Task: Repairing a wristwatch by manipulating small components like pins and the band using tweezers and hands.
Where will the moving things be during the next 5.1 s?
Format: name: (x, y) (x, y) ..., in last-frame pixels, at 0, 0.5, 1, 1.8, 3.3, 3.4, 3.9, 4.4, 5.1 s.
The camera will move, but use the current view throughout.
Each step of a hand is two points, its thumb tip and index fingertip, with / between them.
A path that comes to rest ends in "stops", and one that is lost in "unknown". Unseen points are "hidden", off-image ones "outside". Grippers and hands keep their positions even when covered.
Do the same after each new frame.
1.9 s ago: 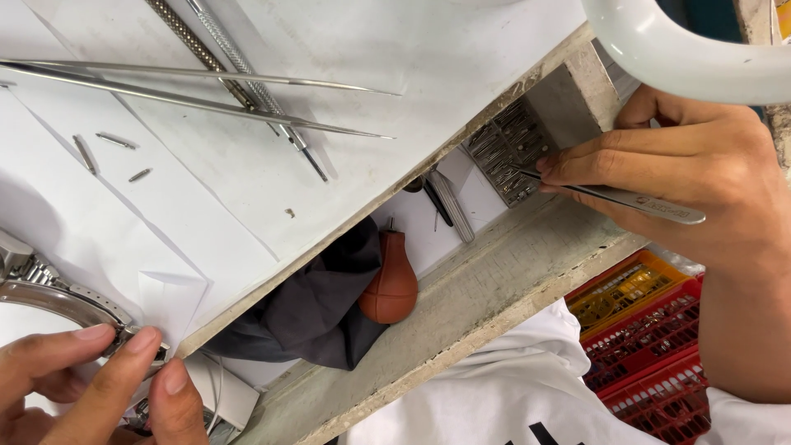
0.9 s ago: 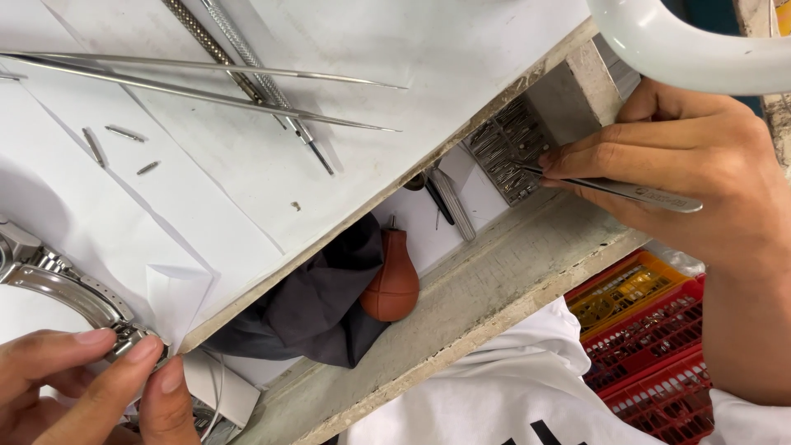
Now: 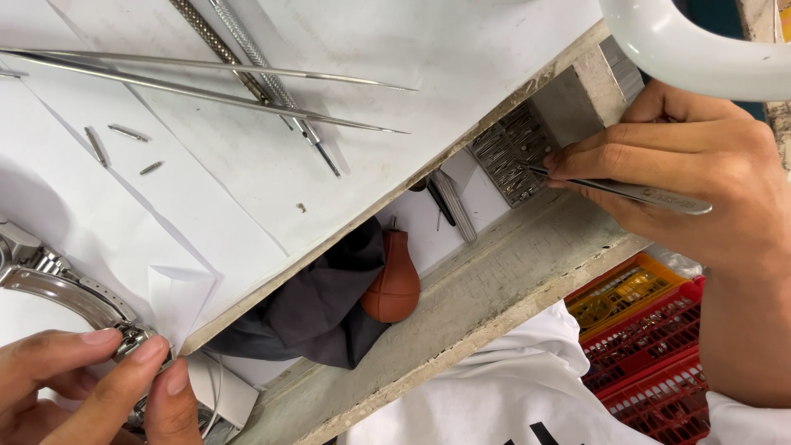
steel wristwatch with metal band: (64, 289) (66, 290) (69, 292) (69, 289) (70, 288) (70, 288) (67, 278) outside outside
steel tweezers with ridged grip: (618, 189) (613, 190) (611, 189) (621, 186) (612, 186) (609, 186) (625, 190) (637, 238) (359, 162)
small spring bar pin: hidden hidden hidden hidden hidden hidden hidden (479, 241) (26, 157)
left hand: (161, 352)/(157, 346) (165, 360)/(145, 368) (168, 358)/(150, 372) (171, 358)/(157, 366) (175, 353)/(160, 362) (175, 354)/(161, 362) (182, 341)/(154, 368) (140, 357)/(124, 369) (103, 371)/(79, 420)
right hand: (560, 169)/(551, 168) (564, 166)/(549, 171) (557, 170)/(546, 171) (551, 169)/(549, 170) (553, 167)/(546, 171) (553, 170)/(544, 173) (559, 187)/(556, 172) (608, 246)/(635, 240) (280, 125)/(327, 128)

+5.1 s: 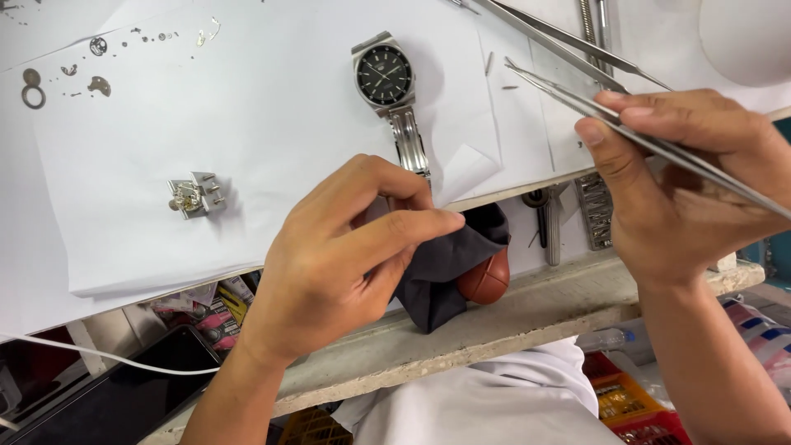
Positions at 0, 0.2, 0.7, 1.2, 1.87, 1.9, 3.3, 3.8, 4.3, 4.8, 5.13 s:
steel wristwatch with metal band: (400, 117) (398, 111) (394, 102) (393, 100) (393, 97) (392, 97) (486, 297) (461, 415) (441, 429) (452, 436) (448, 427)
steel tweezers with ridged grip: (649, 141) (642, 154) (610, 178) (585, 204) (578, 203) (577, 203) hidden (611, 345) (621, 398) (622, 410) (609, 397)
small spring bar pin: (508, 62) (510, 62) (445, 94) (426, 134) (424, 126) (424, 126) hidden hidden hidden hidden hidden
left hand: (404, 212)/(452, 216) (402, 212)/(448, 215) (400, 211)/(445, 210) (399, 206)/(445, 205) (396, 204)/(435, 206) (396, 203)/(434, 205) (449, 306)/(413, 213) (365, 352)/(383, 356) outside/(429, 370) (432, 437)/(441, 375) (417, 416)/(417, 363)
right hand: (592, 109)/(648, 115) (583, 116)/(633, 130) (520, 140)/(579, 144) (499, 166)/(545, 164) (497, 159)/(534, 168) (497, 159)/(534, 168) (573, 277)/(587, 219) (493, 352)/(494, 361) (510, 386)/(488, 354) (509, 401)/(487, 372) (504, 399)/(484, 375)

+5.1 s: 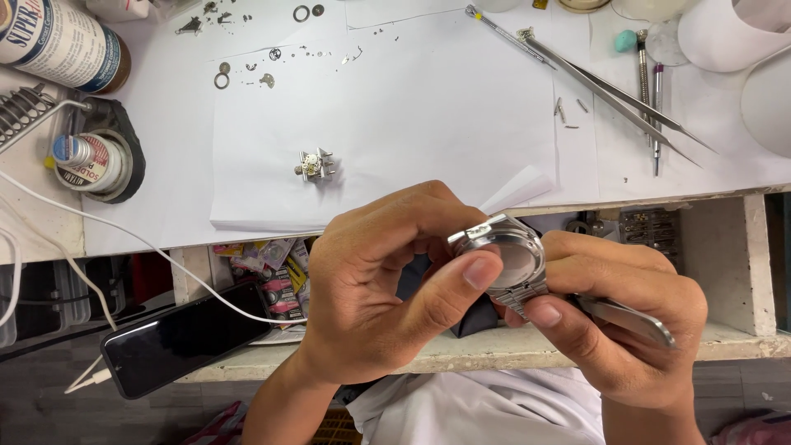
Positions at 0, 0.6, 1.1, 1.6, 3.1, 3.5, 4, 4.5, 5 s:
steel wristwatch with metal band: (509, 266) (484, 199) (517, 162) (561, 154) (524, 151) (522, 156) stops
steel tweezers with ridged grip: (620, 316) (603, 277) (659, 169) (781, 151) (776, 232) (759, 231) stops
left hand: (490, 258)/(486, 250) (432, 149)/(427, 159) (434, 151)/(424, 124) (536, 166)/(547, 153) (640, 181)/(667, 171) (649, 177)/(659, 169) (647, 180)/(667, 169) stops
right hand: (539, 306)/(523, 303) (552, 307)/(551, 249) (614, 179)/(635, 166) outside outside outside outside outside outside

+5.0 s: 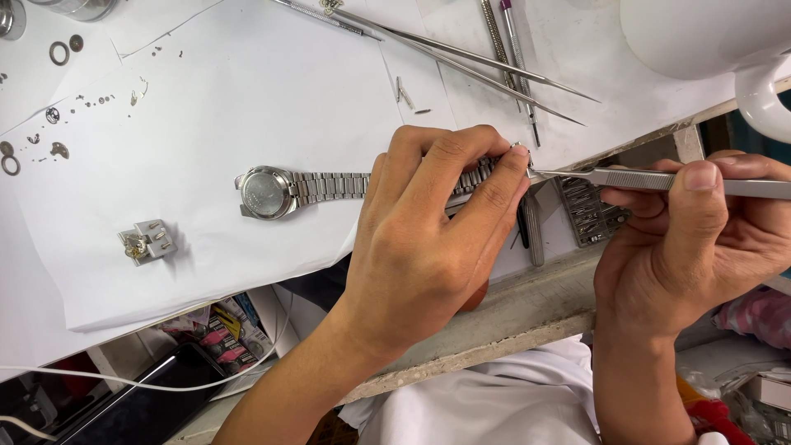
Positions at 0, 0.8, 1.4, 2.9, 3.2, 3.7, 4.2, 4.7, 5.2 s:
steel wristwatch with metal band: (344, 185) (343, 193) (342, 195) (321, 186) (289, 199) (285, 229) (171, 200) (186, 196) (198, 188)
steel tweezers with ridged grip: (661, 182) (660, 192) (650, 269) (623, 149) (467, 118) (444, 69) (385, 23) stops
long pointed steel tweezers: (462, 59) (462, 59) (462, 59) (462, 59) (462, 59) (462, 59) (408, 46) (402, 58) (395, 71)
small spring bar pin: (531, 171) hidden hidden hidden (267, 148) (267, 148) (267, 148) hidden hidden
left hand: (506, 159)/(516, 150) (514, 153)/(516, 132) (512, 153)/(516, 133) (494, 173)/(469, 157) (426, 189)/(447, 198) (383, 260)/(366, 209) (350, 198)/(344, 201) (353, 188)/(361, 203) (376, 187)/(375, 187)
right hand: (707, 165)/(714, 171) (685, 181)/(692, 190) (612, 285)/(627, 257) (665, 169)/(719, 164) (404, 96)/(460, 84) (535, 80)/(483, 111) (448, 58)/(411, 92) (394, 90)/(414, 118) (436, 141)/(439, 94)

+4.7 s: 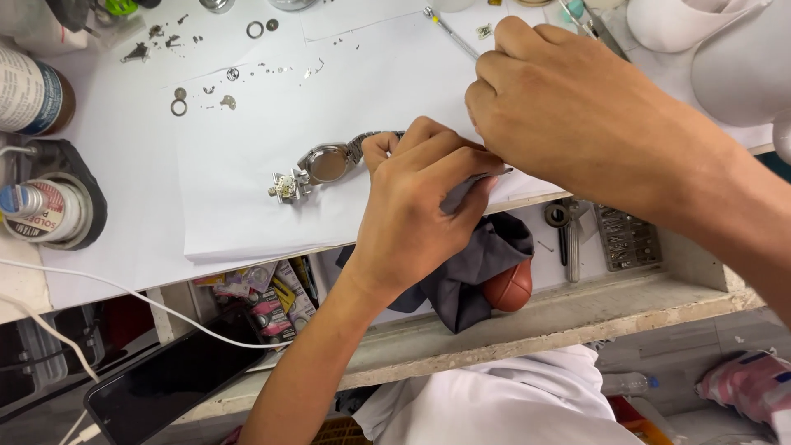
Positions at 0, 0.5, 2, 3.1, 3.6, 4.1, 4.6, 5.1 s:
steel wristwatch with metal band: (352, 151) (350, 150) (325, 163) (325, 156) (319, 159) (317, 158) (551, 153) (523, 156)
long pointed steel tweezers: (535, 91) (524, 108) stops
left hand: (481, 168)/(497, 176) (500, 170)/(500, 169) (483, 165)/(478, 177) (482, 163)/(479, 179) (465, 162)/(462, 180) unknown
right hand: (518, 104)/(528, 127) (561, 139)/(571, 106) (596, 143)/(579, 165) (553, 158)/(549, 152) (545, 159)/(557, 156) (551, 162)/(562, 158) (562, 160)/(564, 160) (546, 158)/(549, 148)

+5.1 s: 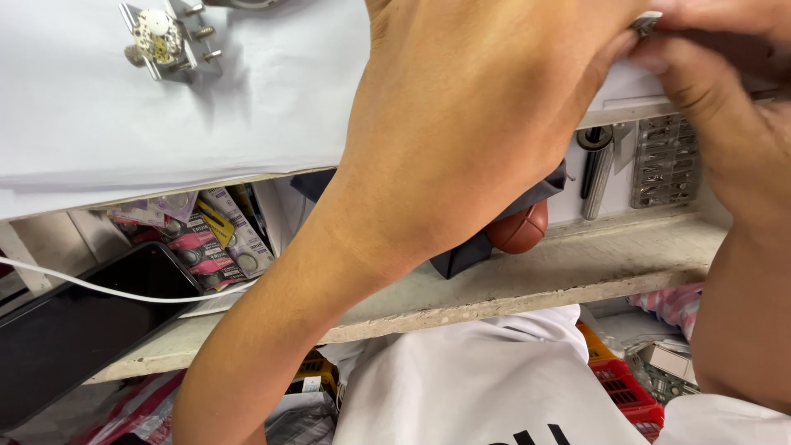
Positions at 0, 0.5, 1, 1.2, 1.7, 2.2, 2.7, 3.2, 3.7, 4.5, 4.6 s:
steel wristwatch with metal band: (645, 23) (579, 8) outside outside outside (553, 8) outside outside outside outside outside
left hand: (575, 31)/(558, 71) (676, 13)/outside outside outside (713, 18)/outside (680, 23)/(685, 16) (788, 28)/outside outside outside outside outside
right hand: (648, 37)/(661, 18) (688, 32)/outside (592, 37)/outside (598, 25)/outside (644, 24)/(706, 10) (628, 27)/(681, 35) (604, 79)/outside (576, 119)/(653, 10) (601, 123)/(642, 72) (589, 11)/outside (598, 26)/outside

